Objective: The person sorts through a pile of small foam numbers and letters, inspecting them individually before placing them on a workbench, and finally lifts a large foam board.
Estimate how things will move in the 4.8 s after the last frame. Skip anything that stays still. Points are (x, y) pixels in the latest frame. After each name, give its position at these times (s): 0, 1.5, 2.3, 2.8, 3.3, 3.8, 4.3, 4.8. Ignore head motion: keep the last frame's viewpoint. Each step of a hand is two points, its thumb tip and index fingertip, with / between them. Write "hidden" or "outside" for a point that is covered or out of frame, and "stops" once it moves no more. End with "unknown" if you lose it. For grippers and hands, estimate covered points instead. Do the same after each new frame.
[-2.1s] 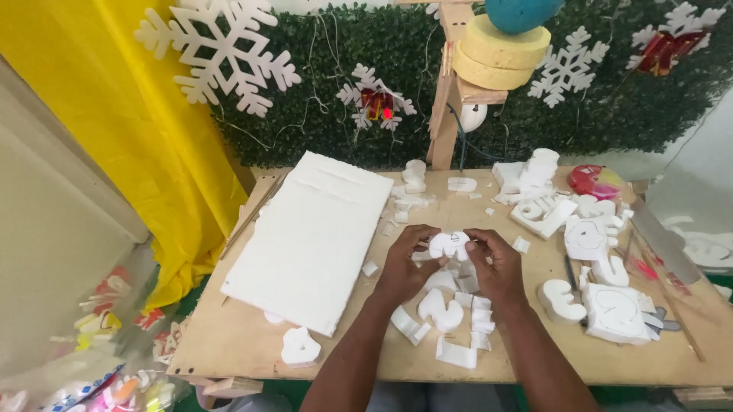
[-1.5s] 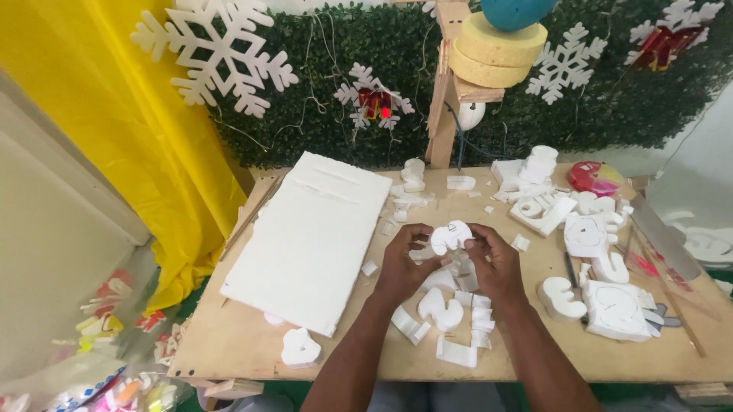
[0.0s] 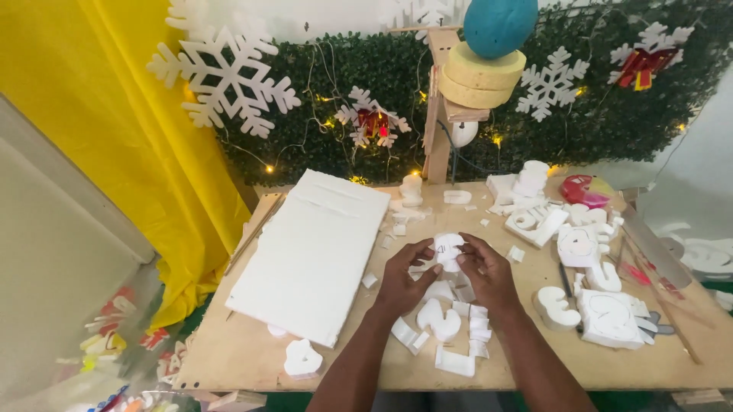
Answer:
white foam number 3 with pen marks: (448, 250) (458, 246) (459, 245) (465, 235) (451, 254) stops
left hand: (439, 268)/(432, 242) (423, 260)/(423, 251) (424, 261)/(425, 252) (423, 257)/(420, 245) (435, 264)/(433, 240) (427, 258)/(424, 250) (439, 267)/(428, 258) (437, 262)/(426, 255)
right hand: (460, 259)/(461, 236) (466, 259)/(469, 243) (463, 256)/(469, 243) (485, 244)/(476, 235) (474, 246)/(459, 251) (465, 253)/(459, 240) (471, 248)/(458, 257) (468, 246)/(452, 241)

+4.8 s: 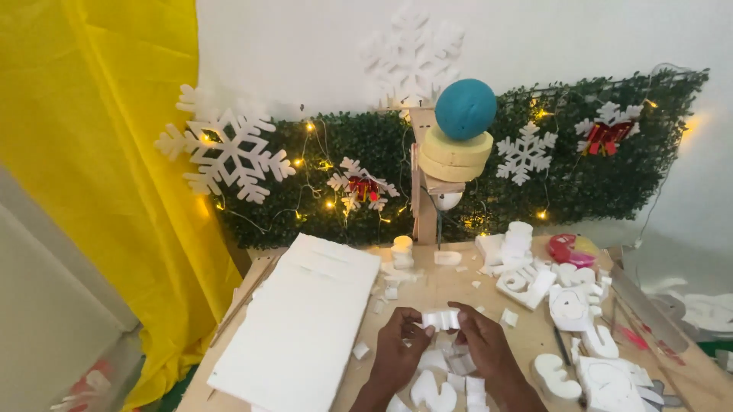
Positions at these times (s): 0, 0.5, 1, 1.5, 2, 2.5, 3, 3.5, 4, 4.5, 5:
left hand: (432, 329)/(421, 321) (422, 324)/(421, 317) (416, 317)/(417, 327) (420, 319)/(416, 337) (418, 319)/(417, 334) (410, 314)/(414, 325) (415, 315)/(414, 328) (412, 315)/(416, 319) (413, 319)/(411, 312) (425, 333)/(418, 314) (424, 333)/(417, 318)
right hand: (462, 312)/(447, 306) (453, 323)/(443, 317) (457, 320)/(445, 320) (454, 320)/(447, 314) (463, 317)/(457, 328) (466, 318)/(463, 314) (445, 336)/(445, 310) (446, 335)/(449, 309) (450, 329)/(455, 308) (453, 320)/(451, 314) (440, 338)/(443, 316)

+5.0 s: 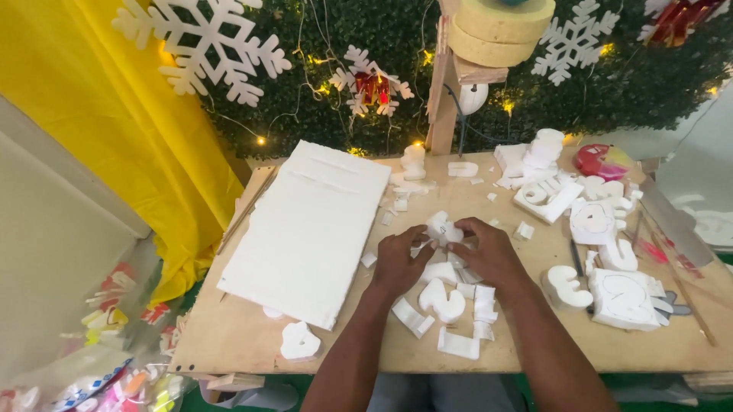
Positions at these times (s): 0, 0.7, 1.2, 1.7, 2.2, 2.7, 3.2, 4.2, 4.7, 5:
right hand: (450, 249)/(455, 227) (462, 242)/(455, 224) (458, 239)/(455, 221) (463, 240)/(457, 223) (462, 237)/(457, 218) (462, 234)/(459, 217) stops

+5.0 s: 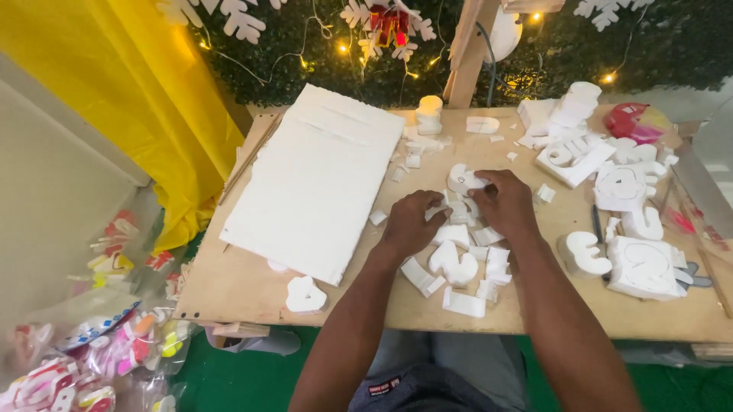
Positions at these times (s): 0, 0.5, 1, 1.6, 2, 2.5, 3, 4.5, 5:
left hand: (442, 214)/(442, 199) (443, 213)/(442, 198) (443, 214)/(441, 199) (446, 212)/(441, 199) (443, 214)/(441, 198) (445, 213)/(441, 199) (441, 214)/(441, 198) (438, 189)/(433, 174) (445, 196)/(435, 182)

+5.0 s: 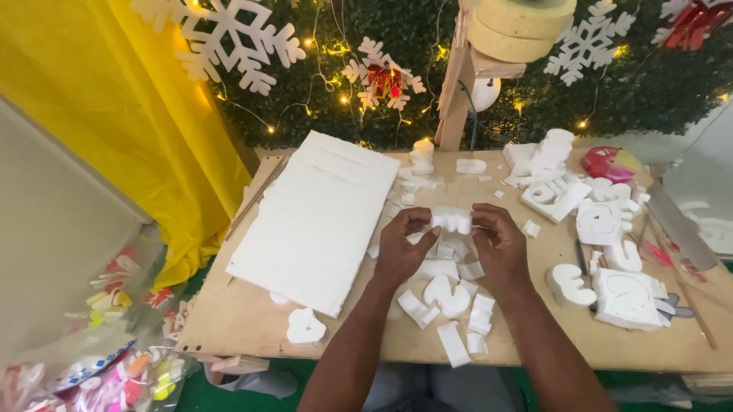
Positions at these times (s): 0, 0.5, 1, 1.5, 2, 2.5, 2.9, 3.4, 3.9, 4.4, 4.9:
white foam number 3 with pen marks: (450, 219) (452, 222) (451, 223) (451, 223) (448, 225) (450, 227) (454, 225) (450, 223) (448, 216) (428, 211) (448, 222)
left hand: (438, 230)/(428, 217) (438, 239)/(432, 213) (441, 238)/(432, 214) (442, 236)/(436, 213) (442, 234)/(434, 210) (442, 233)/(432, 212) (445, 241)/(442, 210) (437, 237)/(442, 217) (433, 227)/(431, 210) (417, 215)/(416, 196) (435, 231)/(436, 205)
right hand: (476, 231)/(471, 216) (476, 229)/(473, 234) (475, 229)/(472, 232) (463, 235)/(467, 214) (461, 244)/(460, 223) (469, 239)/(463, 217) (469, 240)/(466, 223) (465, 235)/(465, 217) (459, 234)/(463, 218) (468, 234)/(468, 220) (466, 230)/(457, 220)

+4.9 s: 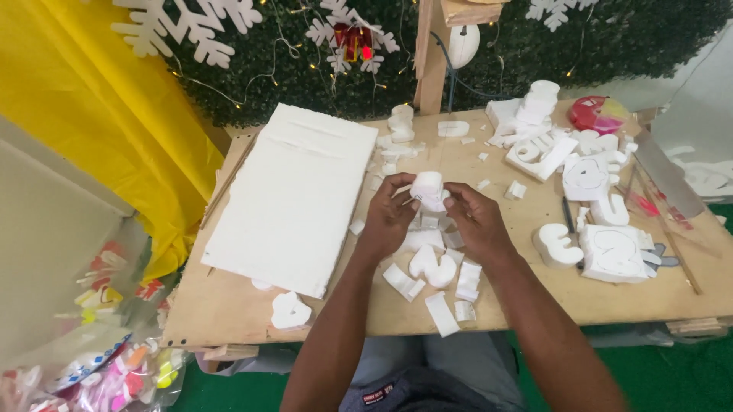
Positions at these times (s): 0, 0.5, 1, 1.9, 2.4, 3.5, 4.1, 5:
white foam number 3 with pen marks: (429, 191) (434, 189) (436, 188) (440, 197) (438, 199) (471, 174) (460, 173) (449, 172)
left hand: (416, 202)/(416, 174) (423, 209)/(416, 183) (418, 208)/(416, 181) (417, 199)/(422, 184) (420, 204)/(420, 187) (416, 208)/(419, 194) (419, 212)/(422, 199) (421, 218)/(426, 204)
right hand: (449, 198)/(440, 188) (447, 202)/(449, 187) (446, 203)/(450, 180) (468, 187)/(442, 195) (465, 187)/(442, 196) (476, 193)/(493, 172) (459, 190)/(478, 173) (455, 190)/(467, 170)

